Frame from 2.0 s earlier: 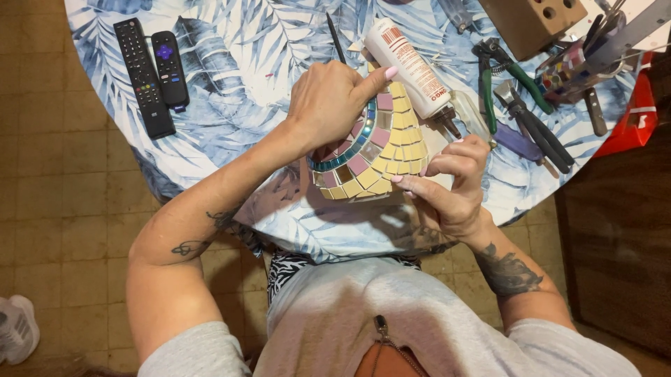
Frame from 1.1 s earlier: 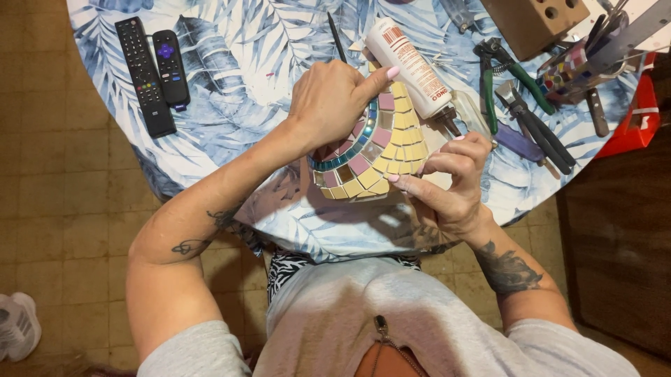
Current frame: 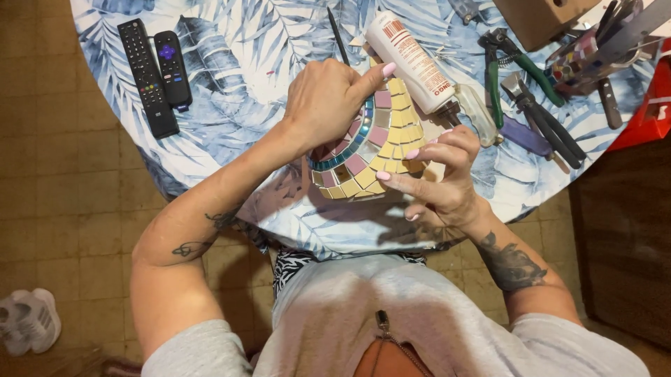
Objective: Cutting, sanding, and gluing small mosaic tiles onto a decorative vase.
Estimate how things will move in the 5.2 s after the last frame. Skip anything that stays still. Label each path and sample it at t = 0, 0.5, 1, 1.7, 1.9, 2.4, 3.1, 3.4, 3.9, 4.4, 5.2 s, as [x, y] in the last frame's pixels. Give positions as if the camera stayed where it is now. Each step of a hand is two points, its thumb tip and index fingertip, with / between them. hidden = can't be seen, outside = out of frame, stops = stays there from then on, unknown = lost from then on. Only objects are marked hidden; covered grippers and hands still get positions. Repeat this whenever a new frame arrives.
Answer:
left hand: [390, 65]/[336, 110] [390, 66]/[337, 109] [388, 66]/[334, 108] [390, 66]/[335, 108] [390, 65]/[335, 108] [383, 62]/[348, 119] [384, 63]/[349, 120] [387, 65]/[341, 112] [389, 64]/[335, 106] [383, 64]/[328, 103] [367, 64]/[315, 108]
right hand: [413, 222]/[381, 178] [416, 195]/[400, 175] [426, 232]/[415, 179] [406, 230]/[394, 177] [405, 230]/[392, 177] [400, 233]/[386, 182] [410, 255]/[425, 170] [405, 242]/[421, 163] [492, 200]/[501, 154] [439, 199]/[441, 183] [383, 226]/[392, 197]

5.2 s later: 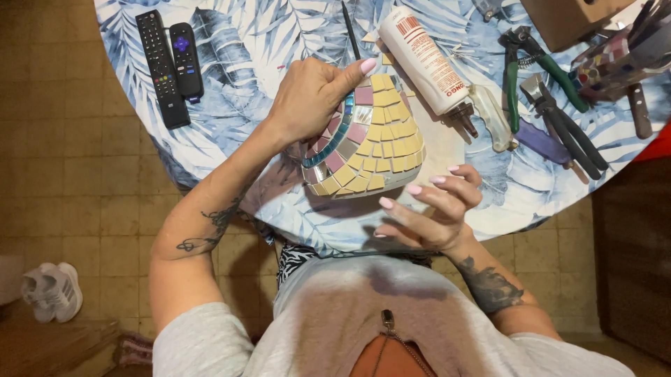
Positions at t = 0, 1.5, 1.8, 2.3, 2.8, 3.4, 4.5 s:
small yellow square tile: hidden hidden hidden hidden [412, 182] [383, 182] [382, 181]
left hand: [369, 63]/[314, 106] [358, 59]/[306, 100] [357, 61]/[305, 103] [352, 62]/[301, 104] stops
right hand: [377, 229]/[388, 200] [430, 55]/[433, 35] [409, 29]/[416, 16] [425, 45]/[423, 31] [412, 188]/[423, 173] [379, 190]/[395, 177] [374, 194]/[405, 174]

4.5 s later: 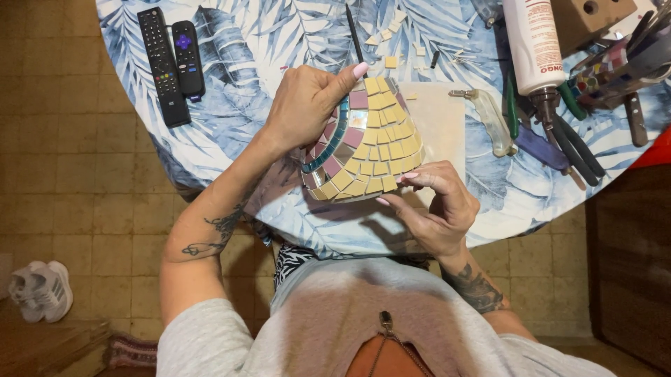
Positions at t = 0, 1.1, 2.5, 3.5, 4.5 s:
right hand: [379, 197]/[412, 177] [395, 194]/[415, 182] [388, 190]/[401, 177] stops

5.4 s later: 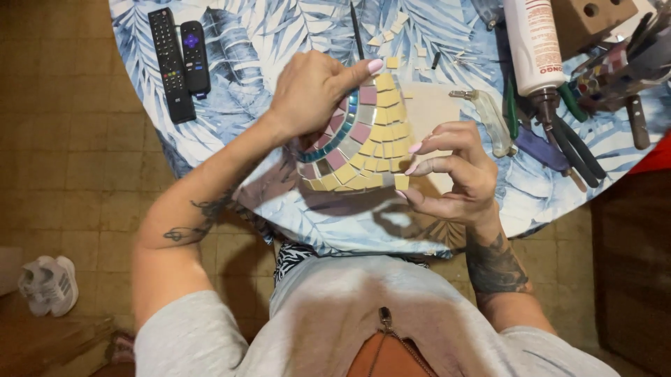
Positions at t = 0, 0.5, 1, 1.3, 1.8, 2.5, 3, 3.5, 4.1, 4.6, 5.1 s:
mosaic-tiled vase: [353, 131] [278, 25] [265, 27] [257, 28] stops
white glue bottle with brown nozzle: [535, 42] [535, 42] [535, 42] [535, 42] [535, 42] [535, 42] [535, 42] [524, 39] [414, 57] [385, 13] outside
small yellow square tile: [402, 182] [404, 162] [398, 149] [390, 151] [390, 137] [386, 144] [378, 123] [363, 123] [360, 132] stops
left hand: [375, 60]/[331, 108] outside unknown
right hand: [399, 186]/[415, 170] [405, 168]/[418, 153] [394, 152]/[411, 139] [387, 155]/[405, 142] [388, 142]/[404, 130] [383, 150]/[398, 136] [518, 118]/[520, 117] [505, 66]/[566, 42] [476, 68]/[407, 50] unknown

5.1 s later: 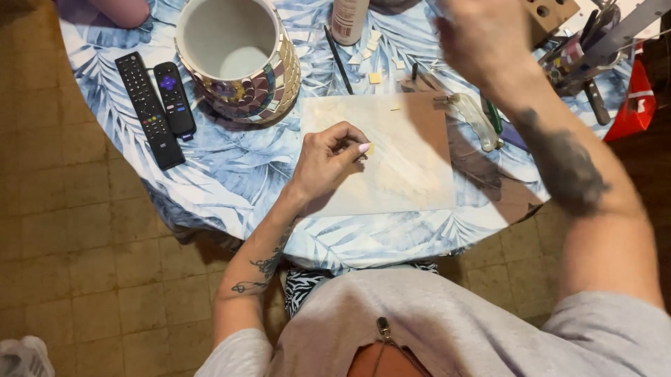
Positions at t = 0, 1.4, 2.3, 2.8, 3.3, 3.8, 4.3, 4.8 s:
small yellow square tile: [369, 150] [361, 123] [360, 120] [359, 121] [357, 118] [362, 108] [368, 105] [367, 72]
green-handled tile nippers: [492, 110] [409, 132] [405, 116] [404, 116] [402, 114] [408, 106] [414, 103] [412, 69]
left hand: [369, 148]/[365, 149] [356, 122]/[360, 118] [355, 118]/[357, 115] [355, 118]/[357, 114] [355, 115]/[356, 111] [350, 104]/[355, 115] [363, 98]/[363, 113] [363, 66]/[366, 80]
right hand: [444, 9]/outside [417, 168]/[407, 133] [439, 133]/[421, 118] [437, 133]/[418, 115] [436, 129]/[427, 120] [438, 125]/[442, 116] [443, 120]/[446, 112] [436, 91]/[436, 76]

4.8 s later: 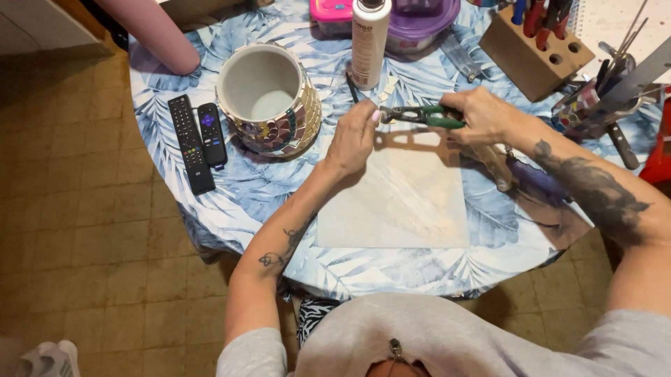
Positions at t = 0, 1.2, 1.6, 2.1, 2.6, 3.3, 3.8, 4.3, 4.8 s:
small yellow square tile: [379, 117] [385, 180] stops
green-handled tile nippers: [420, 115] [426, 182] stops
left hand: [375, 112]/[378, 124] [377, 175]/[384, 187] stops
right hand: [447, 134]/[447, 120] [460, 196]/[462, 185] [459, 193]/[456, 185] [461, 194]/[459, 186] [457, 191]/[455, 183] [458, 189]/[451, 174] [453, 194]/[444, 172] [456, 197]/[448, 180] [452, 194]/[445, 174]

